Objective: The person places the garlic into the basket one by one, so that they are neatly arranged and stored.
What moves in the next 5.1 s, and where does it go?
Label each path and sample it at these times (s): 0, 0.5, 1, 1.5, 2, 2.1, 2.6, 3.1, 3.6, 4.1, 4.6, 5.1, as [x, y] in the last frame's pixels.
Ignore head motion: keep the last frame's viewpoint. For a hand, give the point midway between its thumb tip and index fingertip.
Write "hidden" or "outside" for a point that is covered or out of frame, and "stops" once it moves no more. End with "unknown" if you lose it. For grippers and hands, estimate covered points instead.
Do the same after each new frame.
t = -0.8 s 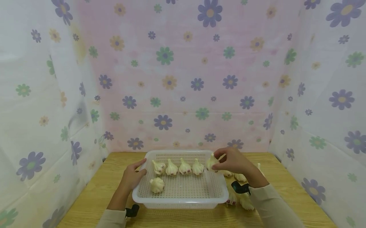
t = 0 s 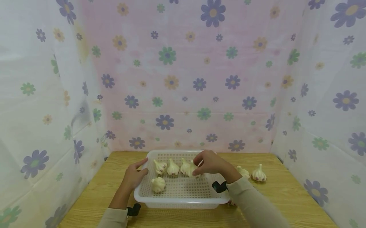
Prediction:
white garlic bulb: [193, 170] [183, 176] [178, 179] [174, 180] stops
right hand: [195, 170] [186, 174] [180, 177] [178, 178] [177, 178] [177, 178] [176, 178] [174, 175] [177, 169] [186, 167] [197, 166] [208, 167]

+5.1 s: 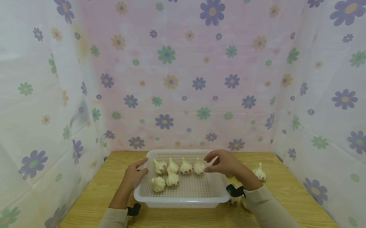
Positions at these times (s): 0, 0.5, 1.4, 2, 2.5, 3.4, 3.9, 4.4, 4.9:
white garlic bulb: [246, 203] [246, 203] [246, 203] [246, 203] [248, 197] [249, 191] [248, 186] [246, 182] [246, 179]
right hand: [207, 167] [220, 170] [245, 177] [247, 191] [249, 191] [252, 187] [250, 181] [249, 176] [248, 173]

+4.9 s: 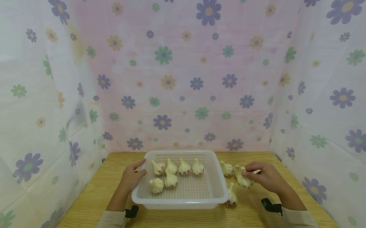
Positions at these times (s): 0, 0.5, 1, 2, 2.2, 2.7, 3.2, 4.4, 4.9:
white garlic bulb: [244, 179] [242, 175] [231, 168] [208, 168] [204, 168] [196, 170] [192, 174] [185, 180] [184, 180]
right hand: [247, 173] [245, 169] [235, 162] [210, 161] [206, 161] [197, 163] [191, 167] [186, 174] [186, 176]

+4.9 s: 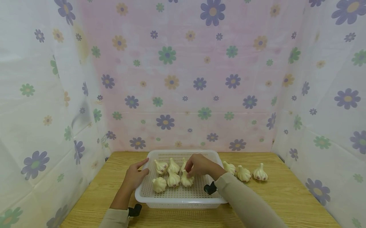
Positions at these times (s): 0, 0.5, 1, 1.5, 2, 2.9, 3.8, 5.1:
right hand: [189, 176] [189, 176] [189, 175] [194, 171] [203, 170] [222, 171] [234, 178] [234, 192]

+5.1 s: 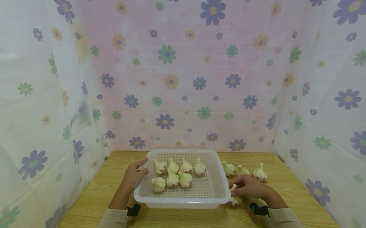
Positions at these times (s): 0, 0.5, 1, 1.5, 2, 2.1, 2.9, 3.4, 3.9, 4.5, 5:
white garlic bulb with purple marks: [234, 198] [237, 197] [237, 195] [236, 193] [236, 184] [235, 183] [238, 176] [234, 168] [224, 161] [213, 161] [206, 167]
right hand: [233, 192] [238, 191] [240, 190] [241, 188] [242, 179] [243, 177] [244, 170] [239, 163] [228, 156] [216, 155] [208, 160]

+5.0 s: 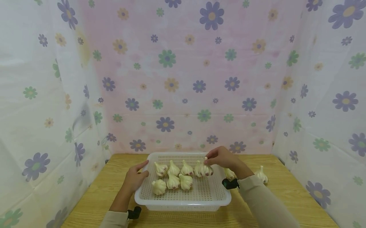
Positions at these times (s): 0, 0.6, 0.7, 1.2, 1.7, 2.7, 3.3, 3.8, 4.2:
white garlic bulb with purple marks: [206, 168] [203, 176] [202, 177] [202, 180] stops
right hand: [208, 162] [204, 169] [204, 170] [203, 174] [203, 177] [204, 180] [204, 180] [203, 175] [210, 166]

